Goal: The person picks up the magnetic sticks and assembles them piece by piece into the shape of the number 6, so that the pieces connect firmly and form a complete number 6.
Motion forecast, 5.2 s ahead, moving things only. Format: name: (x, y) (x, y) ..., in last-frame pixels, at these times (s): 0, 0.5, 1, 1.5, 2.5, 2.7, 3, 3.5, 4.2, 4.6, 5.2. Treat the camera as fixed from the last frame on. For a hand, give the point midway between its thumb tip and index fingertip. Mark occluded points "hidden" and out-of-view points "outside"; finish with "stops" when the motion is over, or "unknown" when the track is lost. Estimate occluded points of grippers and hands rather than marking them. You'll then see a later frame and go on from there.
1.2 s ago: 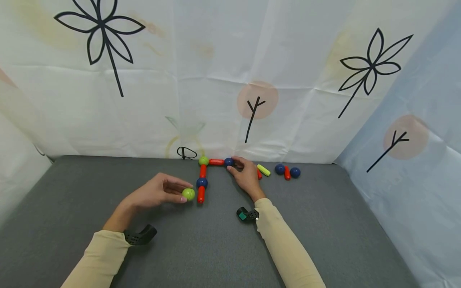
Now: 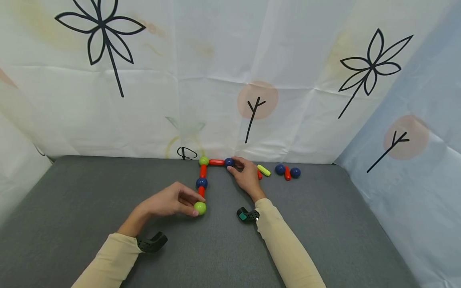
red magnetic stick: (259, 174) (259, 174) (259, 174) (259, 174) (259, 174) (259, 174) (257, 171) (252, 170) (220, 180) (216, 183) (216, 183)
left hand: (200, 210) (202, 213) (202, 184) (200, 183) (200, 183) (200, 183) (200, 182) (200, 183) (200, 183) (200, 183) (202, 190)
right hand: (228, 163) (228, 163) (228, 163) (228, 163) (239, 161) (247, 164) (254, 168) (249, 171) (216, 181) stops

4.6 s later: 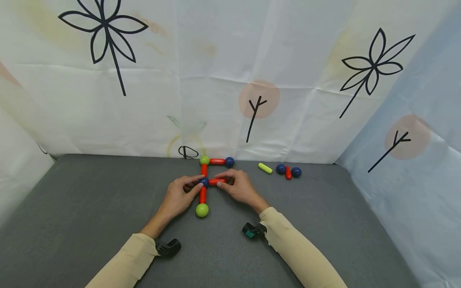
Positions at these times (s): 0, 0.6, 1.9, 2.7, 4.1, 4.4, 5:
lime green magnetic stick: (265, 168) (265, 168) (264, 168) (227, 197) (218, 208) stops
left hand: (202, 182) (203, 189) (203, 210) (204, 208) (203, 181) stops
right hand: (214, 182) (215, 182) (262, 168) (226, 198) (216, 211) (216, 211) (240, 183)

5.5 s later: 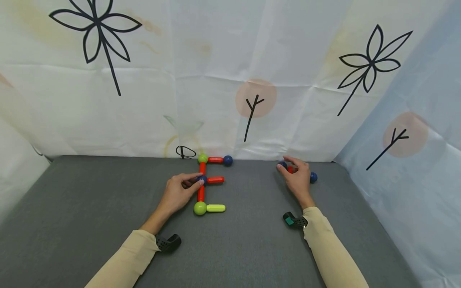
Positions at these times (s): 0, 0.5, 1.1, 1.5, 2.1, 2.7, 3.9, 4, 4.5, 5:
blue magnetic ball: (282, 166) (282, 167) (279, 165) (263, 170) (235, 179) (230, 180) stops
left hand: (201, 179) (201, 179) (201, 179) (202, 179) (202, 179) (202, 179) (201, 179) (201, 181) (204, 209) (203, 210)
right hand: (281, 162) (281, 165) (277, 164) (260, 170) (233, 179) (227, 181) stops

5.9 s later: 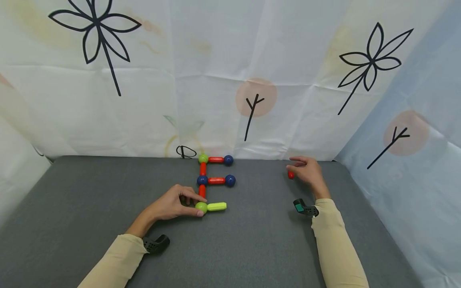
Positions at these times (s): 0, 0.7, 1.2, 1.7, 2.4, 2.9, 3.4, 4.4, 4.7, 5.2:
red magnetic stick: (291, 174) (290, 171) (268, 166) (241, 188) (233, 189) (232, 193) stops
right hand: (289, 163) (287, 169) (267, 164) (239, 185) (230, 187) (229, 189) (231, 189) (294, 166) (310, 169) (312, 174)

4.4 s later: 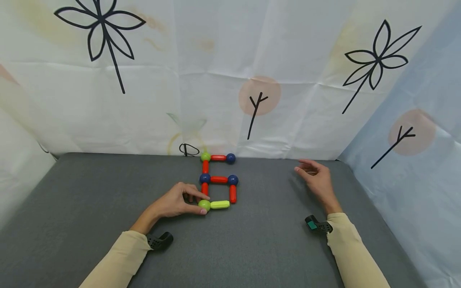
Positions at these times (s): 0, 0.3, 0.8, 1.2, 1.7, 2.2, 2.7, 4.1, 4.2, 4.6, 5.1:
blue magnetic ball: (318, 177) (318, 177) (316, 175) (304, 171) (256, 187) (238, 202) (236, 206) stops
left hand: (206, 208) (206, 208) (206, 208) (206, 208) (206, 208) (206, 208) (206, 208) (207, 208) (206, 208) (206, 208) (203, 184)
right hand: (297, 165) (313, 168) (315, 173) (302, 170) (253, 187) (234, 205) (230, 209) (233, 180) stops

